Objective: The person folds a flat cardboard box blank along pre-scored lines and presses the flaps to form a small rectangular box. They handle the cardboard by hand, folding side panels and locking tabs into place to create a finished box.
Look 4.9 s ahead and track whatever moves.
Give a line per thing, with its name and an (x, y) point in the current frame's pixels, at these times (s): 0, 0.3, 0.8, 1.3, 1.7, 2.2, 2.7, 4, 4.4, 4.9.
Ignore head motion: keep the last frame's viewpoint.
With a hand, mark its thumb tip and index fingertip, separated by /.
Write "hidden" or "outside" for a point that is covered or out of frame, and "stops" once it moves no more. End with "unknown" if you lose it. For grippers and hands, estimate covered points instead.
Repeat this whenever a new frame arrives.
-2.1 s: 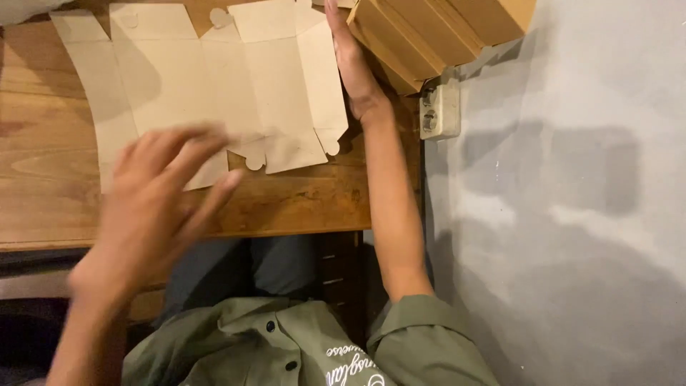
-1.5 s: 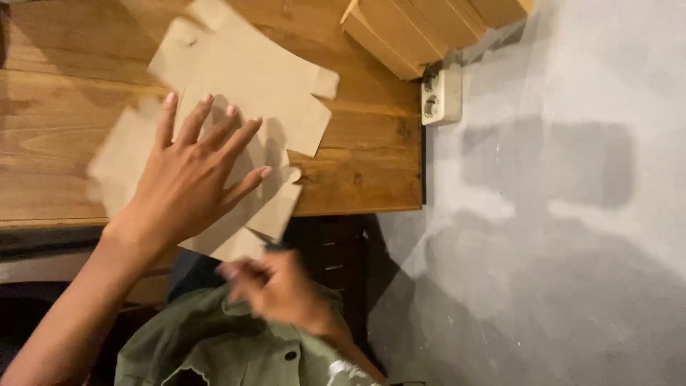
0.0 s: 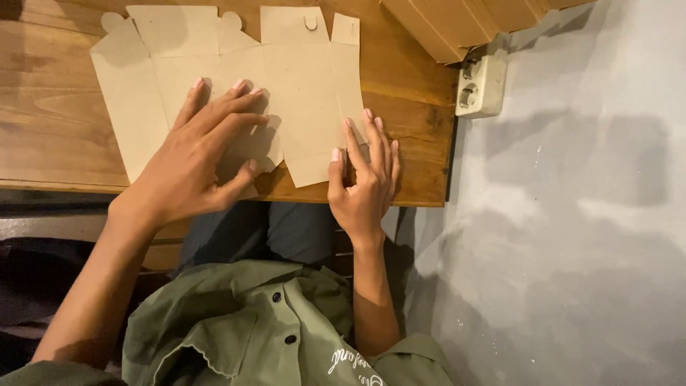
flat cardboard box blank: (234, 102) (235, 103) (240, 100) (237, 98) (239, 99) (239, 85) (237, 85) (220, 96) stops
left hand: (259, 166)/(268, 120) (277, 188)/(275, 115) (273, 187)/(280, 116) (273, 185)/(277, 114) (287, 154)/(291, 84) (309, 112)/(301, 57) (323, 163)/(352, 65) (319, 165)/(334, 38) stops
right hand: (337, 153)/(343, 122) (339, 154)/(343, 124) outside unknown

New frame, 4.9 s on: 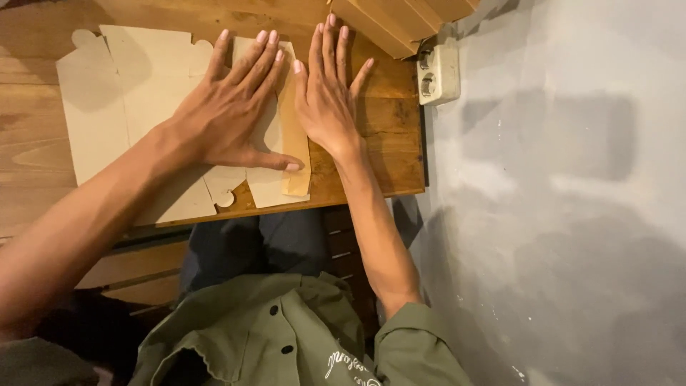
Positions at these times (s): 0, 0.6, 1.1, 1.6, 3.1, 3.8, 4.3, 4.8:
right hand: (299, 65)/(321, 25) (320, 170)/(340, 123) unknown

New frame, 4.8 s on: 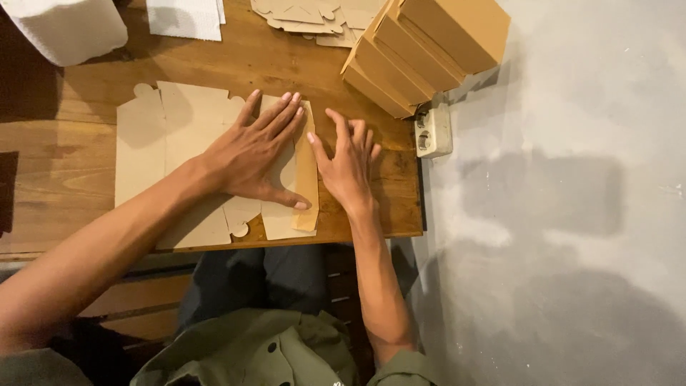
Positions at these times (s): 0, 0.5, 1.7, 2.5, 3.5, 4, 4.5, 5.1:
left hand: (304, 218)/(304, 115) (304, 216)/(305, 114) (302, 213)/(304, 110) (298, 213)/(302, 110) (300, 214)/(305, 108) (301, 213)/(305, 108) (290, 169)/(292, 81) (246, 87)/(262, 61)
right hand: (311, 136)/(327, 114) (313, 200)/(328, 184) (312, 142)/(321, 129) (308, 206)/(318, 181) (309, 130)/(322, 119) (308, 168)/(323, 144) (309, 203)/(316, 169) (329, 195)/(330, 192)

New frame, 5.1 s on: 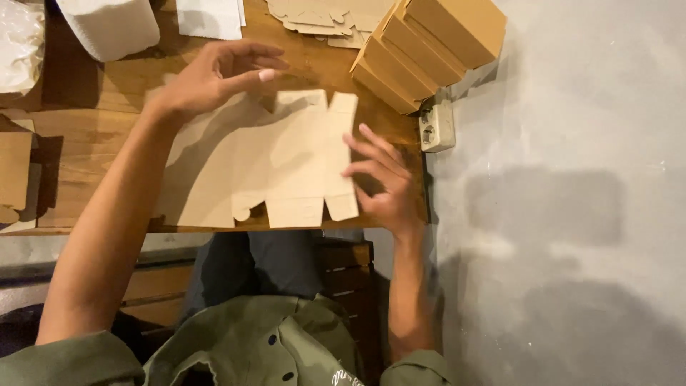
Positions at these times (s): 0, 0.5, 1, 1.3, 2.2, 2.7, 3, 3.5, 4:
left hand: (272, 76)/(285, 55) (228, 28)/(280, 58) (288, 96)/(294, 89) (304, 163)/(302, 143) (323, 198)/(326, 116) unknown
right hand: (342, 178)/(344, 174) (375, 146)/(384, 135) (356, 143)/(356, 135) (366, 148)/(351, 146) (329, 183)/(334, 167) (330, 168)/(342, 147) (329, 138)/(342, 121) (331, 142)/(343, 124) (330, 186)/(342, 166)

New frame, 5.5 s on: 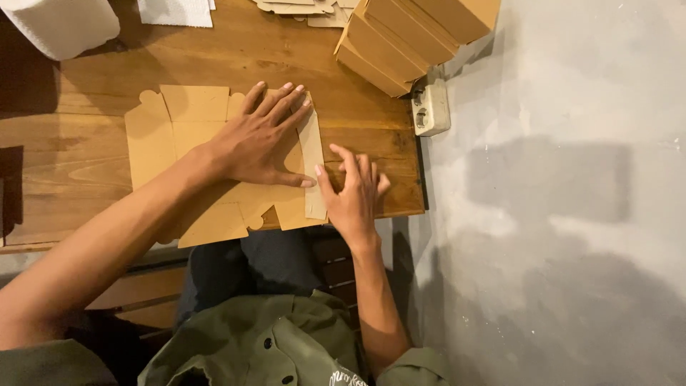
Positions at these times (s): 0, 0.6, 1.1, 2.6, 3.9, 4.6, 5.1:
left hand: (312, 195)/(312, 106) (313, 196)/(311, 107) (312, 196)/(311, 107) (311, 195)/(312, 107) (310, 196)/(308, 88) stops
right hand: (318, 170)/(331, 151) (319, 157)/(335, 140) (315, 123)/(334, 109) (315, 120)/(321, 107) (315, 123)/(321, 114) (323, 174)/(322, 152) (324, 183)/(324, 168)

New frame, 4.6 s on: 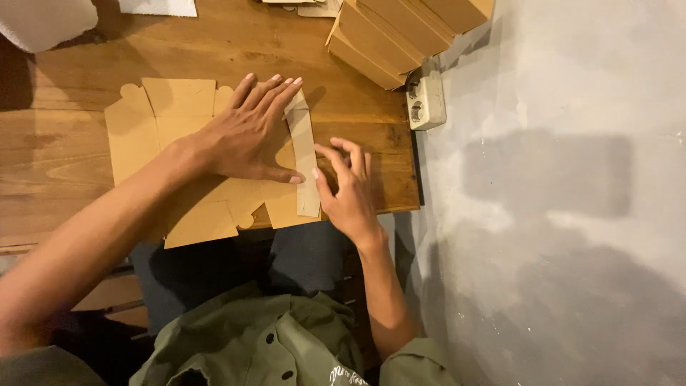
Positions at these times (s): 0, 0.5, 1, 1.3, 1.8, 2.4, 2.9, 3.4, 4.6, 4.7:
flat cardboard box blank: (217, 159) (216, 160) (217, 159) (216, 159) (217, 160) (237, 164) (253, 186) (266, 119) (245, 108) (245, 108)
left hand: (303, 192)/(299, 81) (302, 192)/(300, 81) (300, 185)/(300, 80) (299, 181)/(295, 72) (291, 174)/(289, 68) (279, 137)/(294, 66) (245, 87)/(285, 75) (162, 38)/(193, 55) (305, 159)/(300, 107) (308, 180)/(307, 110)
right hand: (316, 170)/(314, 148) (317, 180)/(317, 164) (311, 124)/(311, 114) (310, 123)/(308, 92) (327, 179)/(298, 147) (327, 197)/(331, 174) (368, 172)/(372, 159) (351, 167)/(362, 149) (315, 183)/(310, 170) (314, 183)/(310, 170)

